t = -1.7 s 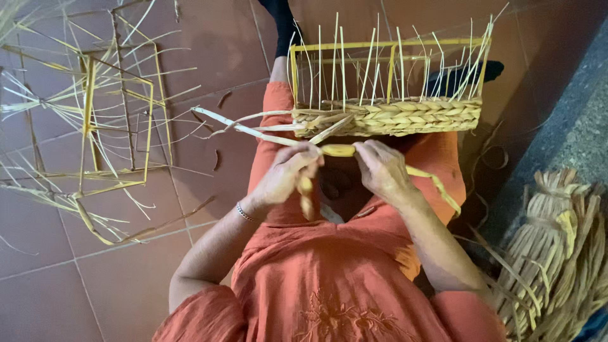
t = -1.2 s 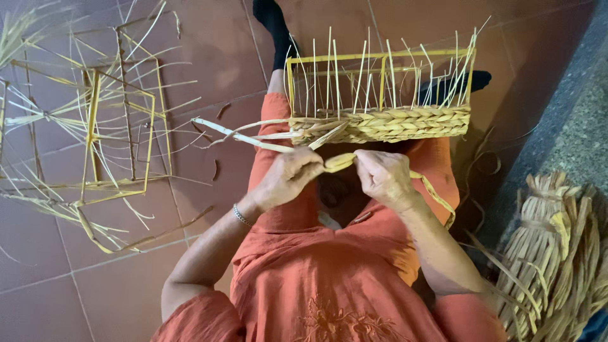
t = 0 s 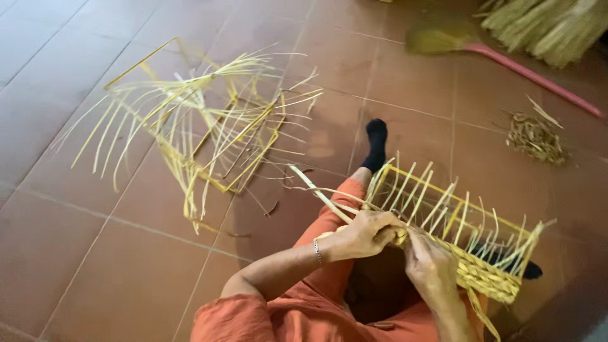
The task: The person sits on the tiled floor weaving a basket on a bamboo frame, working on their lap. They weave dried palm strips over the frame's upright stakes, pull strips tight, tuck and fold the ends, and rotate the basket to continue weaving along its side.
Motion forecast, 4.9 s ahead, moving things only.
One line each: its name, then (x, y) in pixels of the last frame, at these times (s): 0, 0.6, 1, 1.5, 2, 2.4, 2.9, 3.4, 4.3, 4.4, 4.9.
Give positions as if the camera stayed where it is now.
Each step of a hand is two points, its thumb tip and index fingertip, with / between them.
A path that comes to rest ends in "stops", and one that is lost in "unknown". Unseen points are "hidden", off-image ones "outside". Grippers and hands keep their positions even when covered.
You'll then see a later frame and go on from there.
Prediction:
partly woven basket on yellow frame: (447, 233) (447, 233) (445, 231) (445, 230) (437, 258) stops
long dried palm strip: (401, 236) (378, 234) (388, 238) (387, 238) (388, 238) (382, 236) (391, 249) (406, 265) (410, 272) (413, 269) (433, 302)
left hand: (392, 230)/(402, 228) (349, 226)/(357, 211) (364, 231)/(370, 221) (362, 227)/(370, 219) (366, 238)/(367, 238) (366, 231)/(367, 223) (375, 256)/(376, 254) (398, 277)/(412, 256) (407, 273)/(411, 269) (403, 260)/(408, 254) (385, 295)/(395, 282)
right hand: (409, 242)/(409, 230) (400, 251)/(402, 238) (403, 256)/(402, 243) (405, 254)/(399, 246) (409, 248)/(407, 242) (389, 253)/(391, 241) (400, 250)/(402, 240) (421, 265)/(416, 245) (417, 280)/(418, 266) (424, 292)/(429, 272) (457, 316)/(456, 313)

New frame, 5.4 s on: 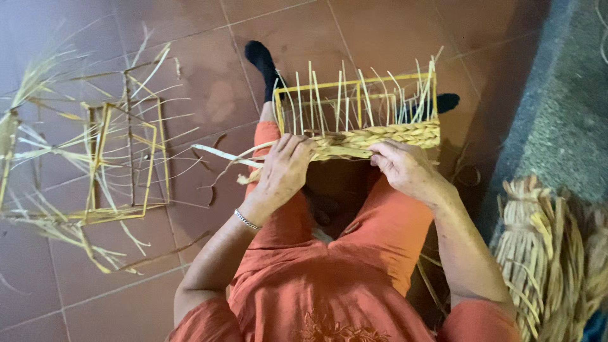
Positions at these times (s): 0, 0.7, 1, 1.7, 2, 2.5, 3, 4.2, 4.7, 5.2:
long dried palm strip: (342, 152) (322, 156) (322, 158) (322, 165) (328, 180) (330, 176) (329, 147) (365, 171) (430, 179) (455, 199)
left hand: (307, 154)/(312, 143) (296, 151)/(296, 143) (298, 160)/(300, 151) (301, 173)/(301, 166) (321, 191)/(321, 190) (332, 184)/(334, 173) (321, 152)/(324, 142) (404, 181)/(425, 147) (396, 205)/(394, 214) (376, 246)/(372, 254)
right hand: (375, 157)/(371, 148) (338, 165)/(336, 152) (341, 166)/(338, 158) (337, 168)/(334, 158) (341, 172)/(336, 166) (339, 170)/(338, 165) (346, 148)/(333, 134) (499, 58)/(490, 28) unknown

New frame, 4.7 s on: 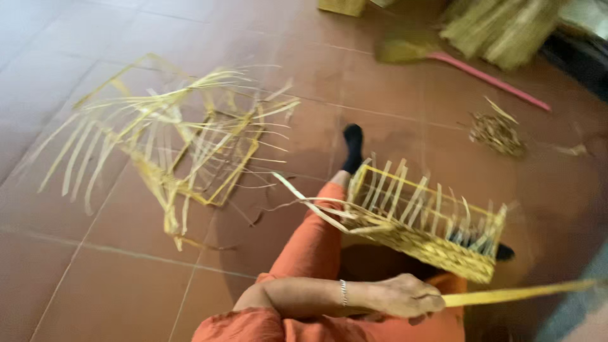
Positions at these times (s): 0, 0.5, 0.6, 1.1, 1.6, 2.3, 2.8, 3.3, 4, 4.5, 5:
partly woven basket on yellow frame: (427, 223) (427, 223) (427, 223) (427, 223) (427, 223) (427, 223) (427, 223) (427, 223) (412, 221) stops
long dried palm strip: (480, 297) (494, 333) (515, 340) outside outside (445, 277) (270, 187) (72, 183) (303, 202) (325, 197) (321, 200)
left hand: (439, 305)/(431, 313) (410, 329)/(400, 337) (406, 334)/(398, 341) (365, 329)/(356, 331) (342, 327)/(339, 327) (297, 242)/(301, 239) (63, 181)/(60, 179) (4, 165)/outside (347, 205)/(349, 201) (375, 209)/(374, 203) (379, 220)/(379, 217)

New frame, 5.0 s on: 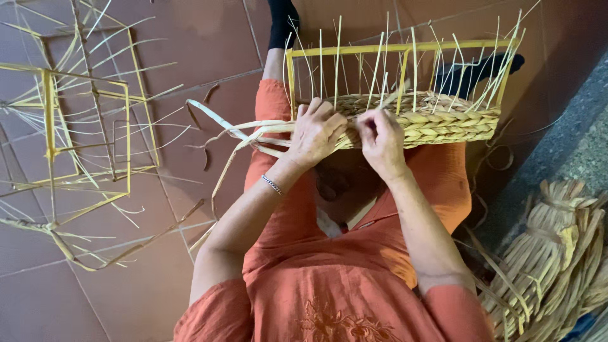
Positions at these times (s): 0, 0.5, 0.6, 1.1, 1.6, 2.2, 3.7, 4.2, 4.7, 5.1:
long dried palm strip: (252, 139) (252, 145) (250, 147) (254, 152) (256, 152) (242, 180) (275, 170) (270, 169) (266, 168) (219, 143)
left hand: (344, 127)/(342, 124) (304, 156)/(300, 136) (303, 156)/(300, 146) (261, 187)/(259, 183) (236, 96)/(242, 83) (335, 102)/(331, 85) (277, 147)/(278, 139) (340, 113)/(349, 93) (291, 161)/(285, 152) (271, 122)/(271, 118)
right hand: (360, 123)/(363, 120) (339, 106)/(335, 104) (336, 107)/(330, 105) (339, 113)/(333, 111) (338, 131)/(336, 122) (336, 120)/(338, 113) (331, 118)/(333, 106) (335, 117)/(337, 122) (332, 116)/(337, 110) (324, 136)/(320, 126)

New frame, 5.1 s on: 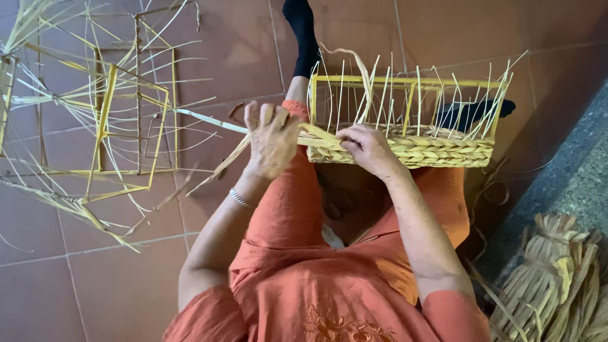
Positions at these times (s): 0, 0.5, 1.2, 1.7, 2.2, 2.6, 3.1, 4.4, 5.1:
long dried palm strip: (249, 139) (276, 76) (255, 113) (262, 152) (254, 147) (239, 147) (223, 128) (220, 149) (220, 149)
left hand: (297, 125)/(298, 121) (335, 125)/(333, 119) (322, 146)/(325, 129) (298, 138)/(293, 135) (219, 152)/(213, 121) (291, 164)/(288, 157) (271, 144)/(246, 126) (283, 145)/(283, 134) (277, 120)/(274, 119)
right hand: (340, 142)/(338, 134) (344, 142)/(345, 132) (331, 135)/(330, 136) (331, 122)/(332, 124) (328, 122)/(335, 110) (325, 135)/(319, 128) (324, 147)/(320, 137) (321, 134)/(325, 130) (324, 136)/(318, 130)

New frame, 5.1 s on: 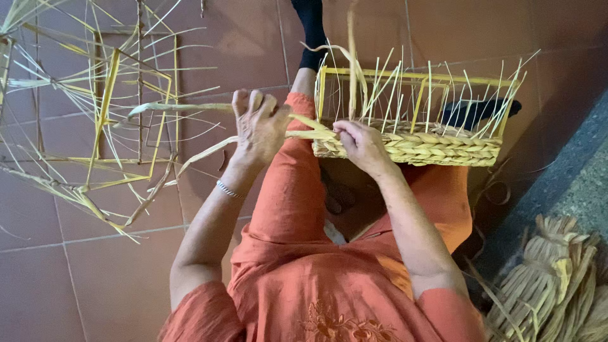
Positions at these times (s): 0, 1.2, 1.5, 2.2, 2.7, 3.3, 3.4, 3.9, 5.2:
long dried palm strip: (231, 141) (280, 169) (267, 176) (263, 171) (257, 88) (251, 99) (260, 111) (267, 109) (310, 92)
left hand: (290, 113)/(288, 112) (316, 128)/(317, 105) (308, 129)/(305, 131) (293, 159)/(287, 155) (313, 120)/(315, 115) (317, 111)/(325, 89) (322, 105)/(324, 83) (310, 107)/(313, 88) (249, 101)/(260, 104)
right hand: (337, 131)/(331, 124) (332, 128)/(330, 126) (331, 120)/(332, 123) (322, 121)/(320, 115) (325, 115)/(327, 107) (308, 115)/(316, 113) (306, 114)/(314, 116) (311, 115)/(311, 107) (387, 123)/(381, 117)

